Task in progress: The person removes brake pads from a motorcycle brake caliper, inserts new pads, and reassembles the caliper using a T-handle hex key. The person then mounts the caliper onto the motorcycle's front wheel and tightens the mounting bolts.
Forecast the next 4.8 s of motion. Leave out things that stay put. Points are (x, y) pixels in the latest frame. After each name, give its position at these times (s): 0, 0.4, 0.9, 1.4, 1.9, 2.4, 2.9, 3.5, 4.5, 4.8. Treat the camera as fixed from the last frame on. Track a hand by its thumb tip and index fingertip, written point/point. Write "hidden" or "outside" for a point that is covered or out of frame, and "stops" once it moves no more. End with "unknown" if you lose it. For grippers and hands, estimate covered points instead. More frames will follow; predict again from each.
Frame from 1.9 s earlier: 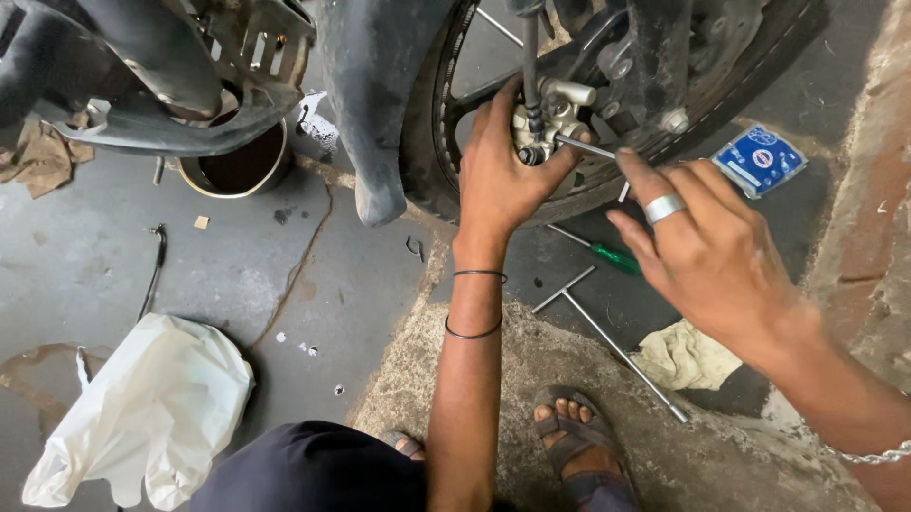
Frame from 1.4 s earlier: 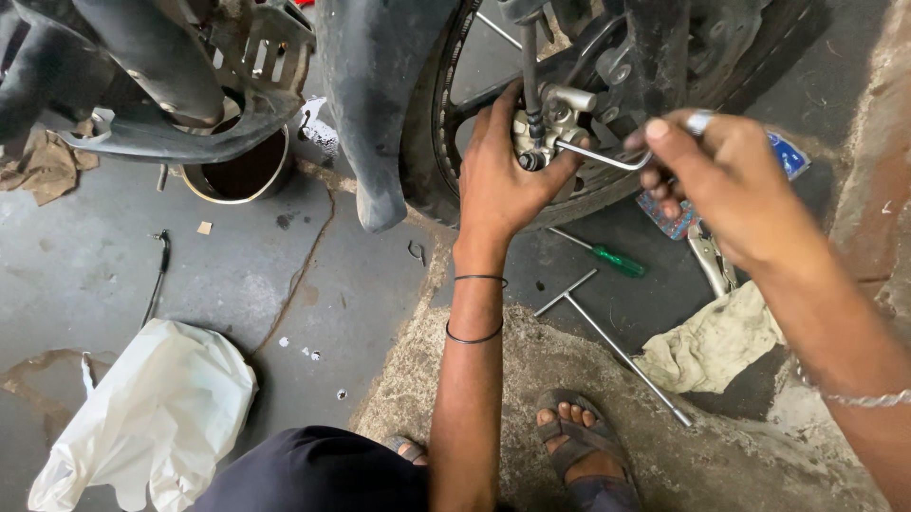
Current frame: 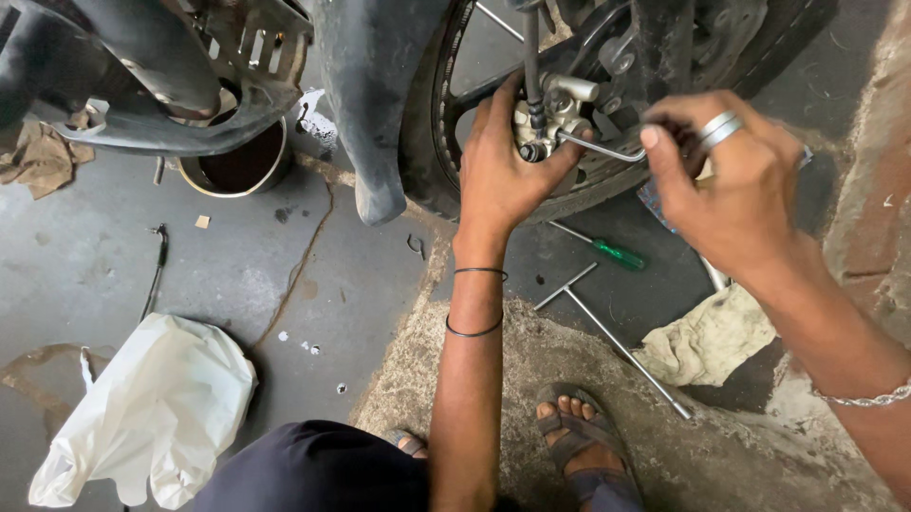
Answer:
silver L-shaped hex key: (608, 152) (606, 157) (608, 149) (603, 145) (600, 146) (599, 154) (659, 125) (634, 176) (630, 184) (629, 175)
silver brake caliper: (551, 118) (550, 118) (551, 118) (546, 118) (545, 119) (566, 134) (572, 147) (572, 136) (573, 129) (573, 128)
left hand: (584, 141)/(522, 71) (583, 141)/(521, 71) (581, 144)/(522, 68) (578, 143)/(515, 100) (573, 145)/(508, 89) (585, 171)/(540, 94) (536, 129)/(530, 95) (507, 123)/(523, 105) (513, 121)/(509, 100) (515, 121)/(512, 98)
right hand: (650, 133)/(659, 118) (614, 165)/(613, 189) (622, 209)/(621, 148) (620, 189)/(620, 140) (600, 182)/(626, 136) (604, 197)/(590, 164) (689, 114)/(679, 98) (675, 175)/(657, 152) (652, 216)/(652, 166) (651, 191)/(651, 159)

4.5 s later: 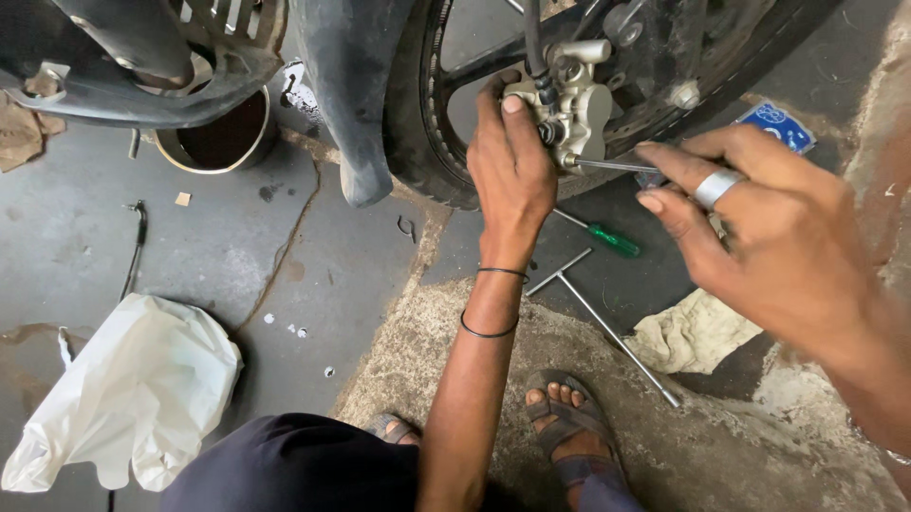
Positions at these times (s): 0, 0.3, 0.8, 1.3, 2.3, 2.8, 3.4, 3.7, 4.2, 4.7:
right hand: (653, 203)/(656, 149) (653, 176)/(654, 140) (674, 126)/(654, 145) (673, 188)/(668, 203) (683, 133)/(675, 161) (670, 193)/(680, 181) (669, 217)/(660, 175) (672, 145)/(662, 179) (665, 193)/(672, 193) (641, 245)/(655, 186)

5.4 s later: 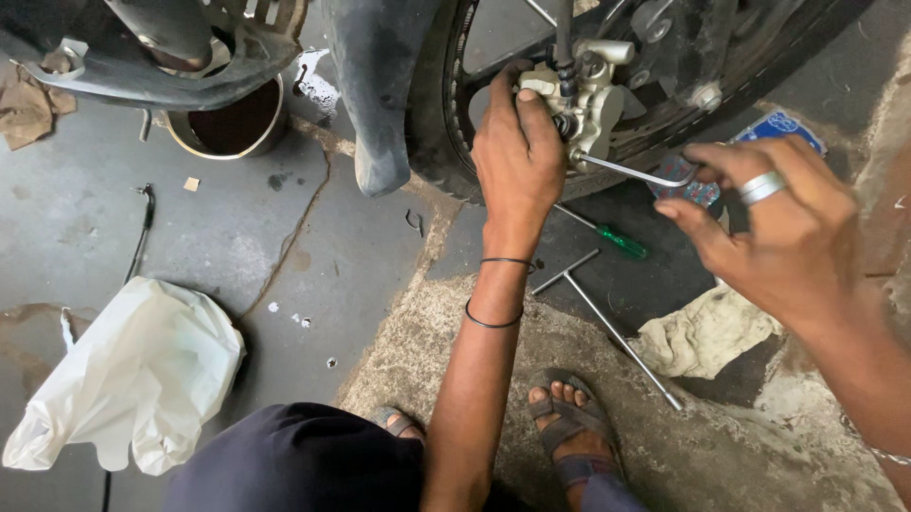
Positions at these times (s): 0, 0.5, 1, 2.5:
right hand: (672, 196)/(698, 168) (642, 241)/(658, 182) (677, 150)/(679, 164) (656, 200)/(692, 161)

